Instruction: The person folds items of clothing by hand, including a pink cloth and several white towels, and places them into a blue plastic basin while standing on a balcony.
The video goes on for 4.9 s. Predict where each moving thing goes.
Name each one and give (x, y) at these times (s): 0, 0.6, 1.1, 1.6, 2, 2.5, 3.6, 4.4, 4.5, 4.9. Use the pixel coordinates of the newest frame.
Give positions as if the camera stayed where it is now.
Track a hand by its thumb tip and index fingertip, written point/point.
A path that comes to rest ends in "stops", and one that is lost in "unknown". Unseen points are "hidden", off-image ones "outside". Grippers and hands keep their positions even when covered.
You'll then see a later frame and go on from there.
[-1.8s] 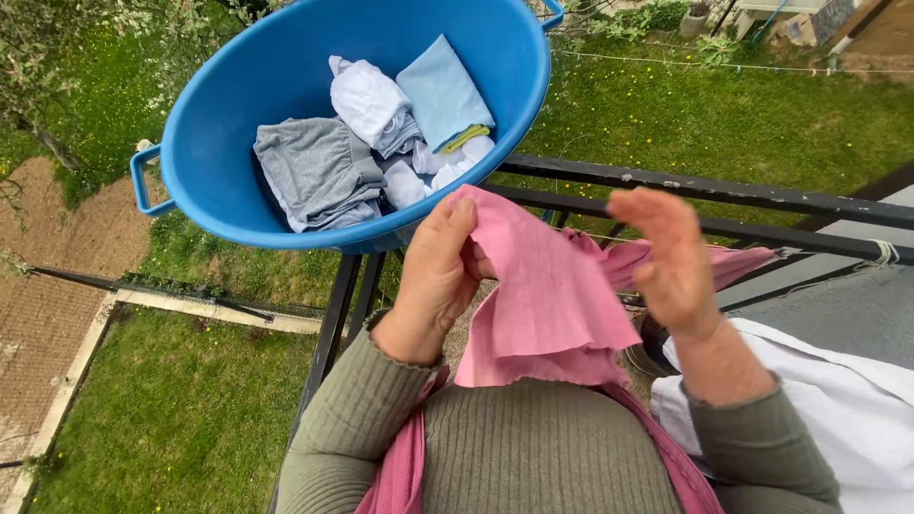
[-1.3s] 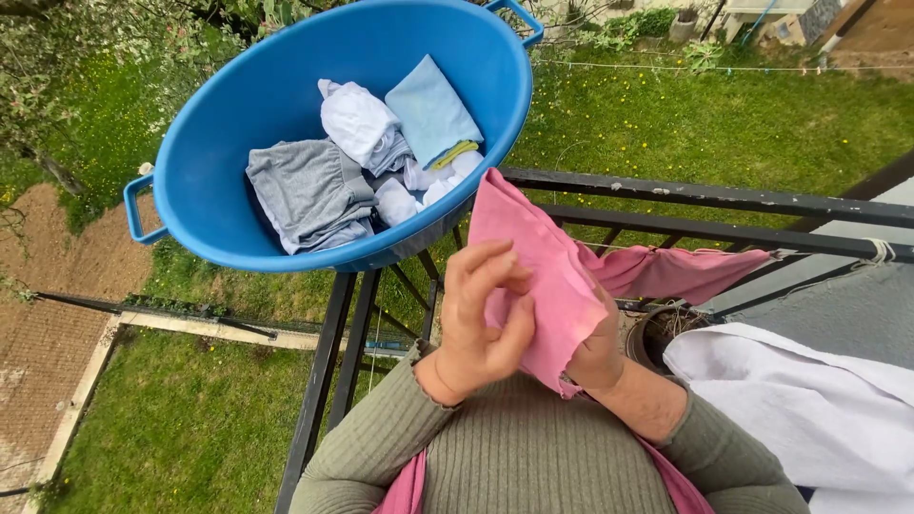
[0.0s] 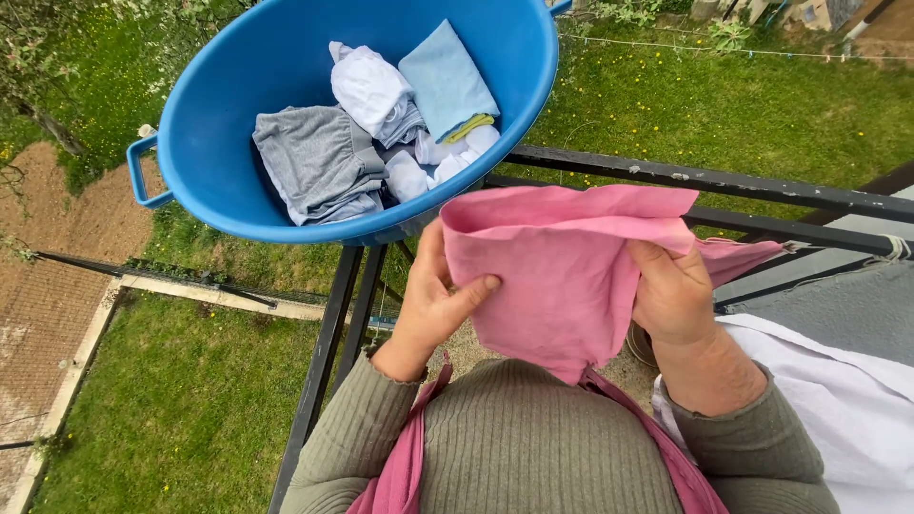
light pink cloth: (560, 274) (552, 267) (568, 273) (558, 259) (557, 242) (545, 257) (435, 86) (440, 74) stops
left hand: (499, 277)/(460, 203) (497, 270)/(492, 215) (514, 255)/(506, 241) (506, 256)/(455, 197) (488, 272)/(499, 242) (459, 233)/(464, 232) (379, 220)/(373, 220) (541, 251)/(541, 251) (553, 254)/(550, 249) (565, 255)/(555, 228)
right hand: (634, 235)/(627, 217) (602, 275)/(615, 241) (629, 245)/(647, 251) (609, 246)/(642, 202) (610, 269)/(601, 247) (584, 252)/(577, 235) (466, 119)/(455, 119) (591, 236)/(598, 220) (581, 240)/(587, 215) (575, 229)/(573, 220)

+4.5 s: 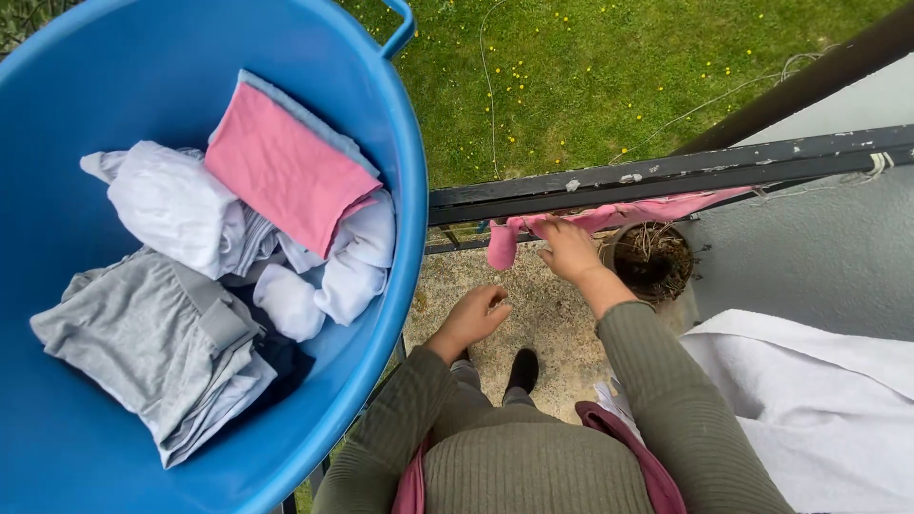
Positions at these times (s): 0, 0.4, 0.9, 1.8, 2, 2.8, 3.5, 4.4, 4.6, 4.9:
bright pink cloth with loop: (511, 238) (523, 235) (518, 284) (471, 327) (492, 355) (546, 404) (566, 393) outside (550, 454) (532, 428)
left hand: (512, 310)/(506, 296) (523, 267)/(502, 236) (504, 273)/(499, 280) (473, 317)/(479, 323) (483, 345)/(481, 345) (416, 393)/(420, 392) (433, 417)/(376, 401) (466, 473)/(475, 448) outside (566, 508)/(563, 510)
right hand: (536, 254)/(535, 220) (527, 251)/(521, 237) (539, 229)/(537, 235) (488, 310)/(486, 258) (495, 350)/(487, 328) (709, 298)/(606, 291) (682, 323)/(713, 280) outside/(564, 470) (580, 385)/(574, 368) (562, 388)/(556, 376)

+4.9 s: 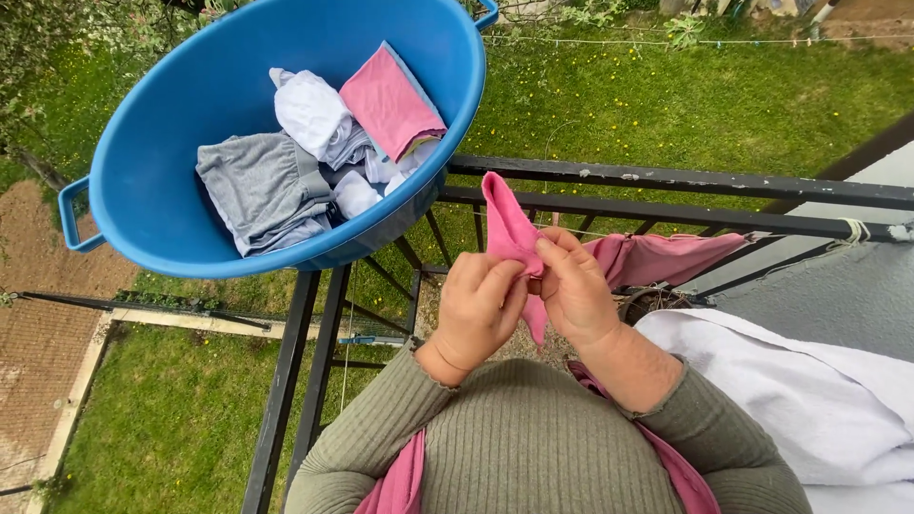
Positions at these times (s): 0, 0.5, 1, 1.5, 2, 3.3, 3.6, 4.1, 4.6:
bright pink cloth with loop: (514, 243) (511, 244) (508, 252) (474, 231) (489, 266) (461, 260) (402, 98) (388, 113) (392, 103)
left hand: (524, 276)/(522, 267) (508, 240)/(523, 236) (490, 275)/(462, 221) (450, 261)/(445, 231) (438, 254)/(430, 254) (410, 248)/(405, 224) (367, 234)/(354, 213) (363, 221)/(354, 216) (502, 271)/(506, 254)
right hand: (542, 241)/(540, 234) (536, 230)/(521, 219) (558, 220)/(545, 212) (502, 273)/(505, 219) (525, 229)/(521, 213) (483, 242)/(476, 214) (414, 75)/(408, 58) (399, 150)/(389, 140) (690, 141)/(680, 148)

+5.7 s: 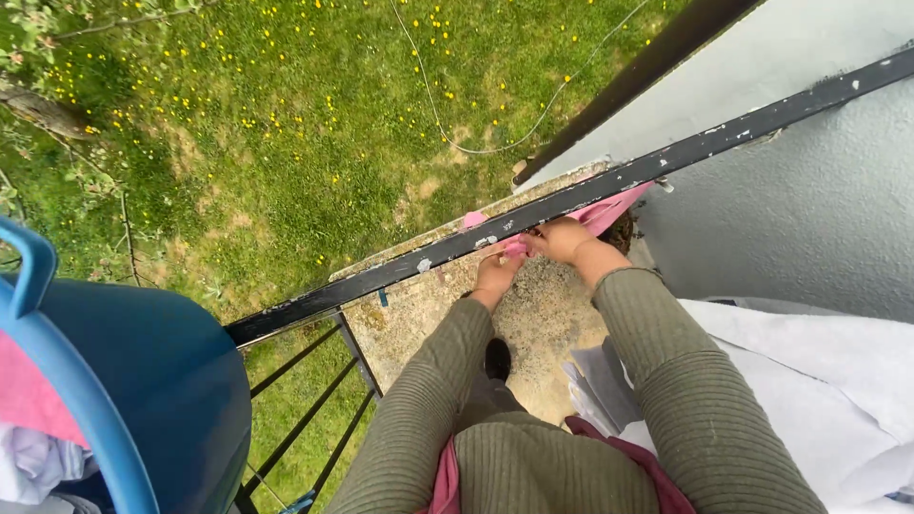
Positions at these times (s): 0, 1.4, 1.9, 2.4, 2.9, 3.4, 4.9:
pink microfiber cloth: (511, 246) (462, 323) (483, 396) outside outside outside outside
left hand: (531, 263)/(515, 256) (442, 376)/(452, 382) outside outside outside outside outside
right hand: (526, 241)/(536, 235) (457, 346)/(451, 332) (548, 502)/outside outside outside outside outside

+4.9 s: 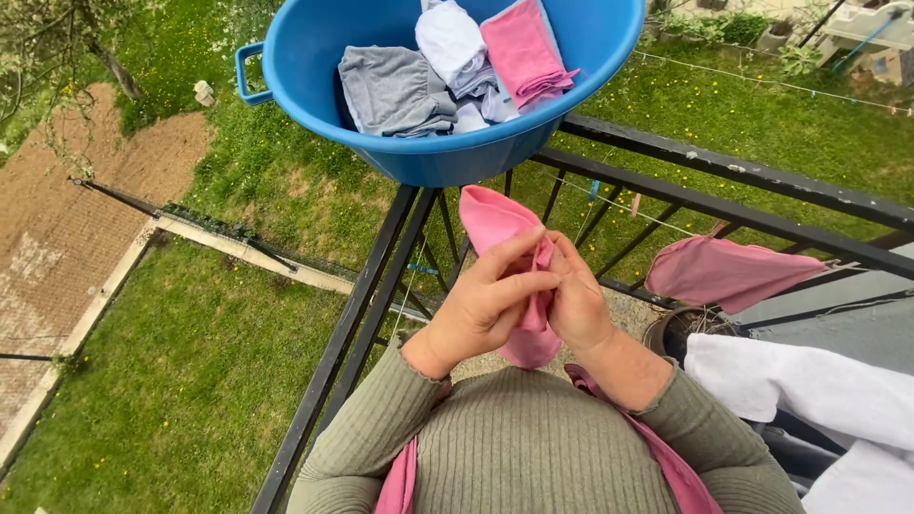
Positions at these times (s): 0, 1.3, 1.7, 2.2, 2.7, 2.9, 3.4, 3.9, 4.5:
pink microfiber cloth: (514, 264) (532, 262) (563, 247) (562, 222) (543, 253) (543, 255) (551, 240) (518, 236) (542, 251)
left hand: (524, 287)/(561, 279) (485, 248)/(484, 226) (521, 274)/(517, 230) (496, 235)/(490, 204) (482, 246)/(488, 210) (478, 249)/(492, 219) (501, 246)/(475, 204) (475, 226)/(447, 215) (488, 236)/(475, 229)
right hand: (554, 248)/(533, 239) (589, 228)/(574, 223) (611, 216)/(597, 206) (592, 246)/(640, 178) (590, 258)/(616, 201) (600, 251)/(596, 230) (618, 185)/(614, 178) (562, 221)/(595, 185) (585, 236)/(585, 228)

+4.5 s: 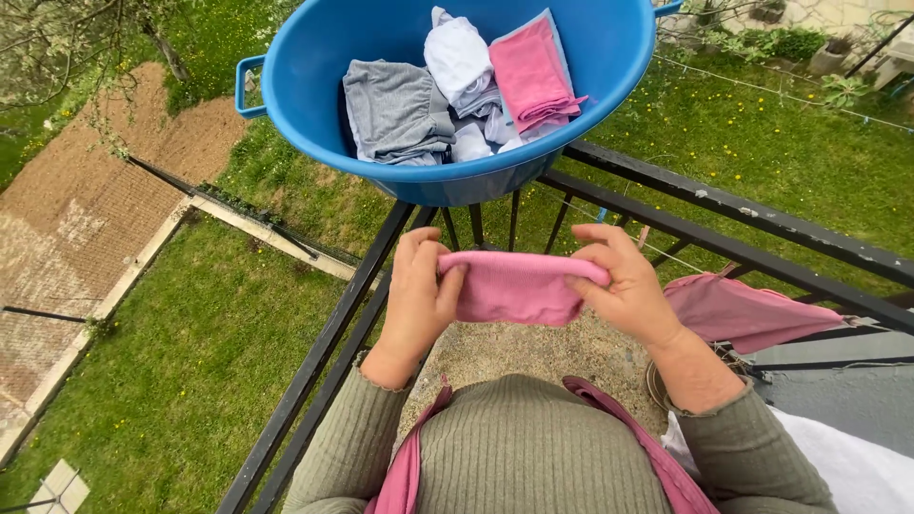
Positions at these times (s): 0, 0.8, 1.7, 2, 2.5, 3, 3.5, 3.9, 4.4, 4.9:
pink microfiber cloth: (517, 287) (616, 92) (538, 42) (544, 45) (548, 58) (548, 58) hidden hidden hidden hidden
dusty pink cloth: (745, 313) (745, 313) (745, 313) (745, 313) (745, 313) (745, 313) (801, 261) (799, 265) (804, 268) (740, 253)
left hand: (461, 267)/(448, 260) (439, 207)/(441, 195) (498, 161)/(487, 152) (503, 163)/(492, 159) (556, 177)/(549, 166) (674, 255)/(676, 254) (704, 293)/(700, 267) (709, 288)/(711, 287) (729, 289)/(713, 293) (705, 291)/(695, 290)
right hand: (564, 275)/(565, 267) (660, 78)/(653, 40) (484, 82)/(526, 83) (531, 69)/(535, 77) (610, 21)/outside (821, 330)/(837, 325) (848, 336)/(869, 333) (852, 322)/(857, 327) (875, 328)/(879, 334) (849, 311)/(856, 320)

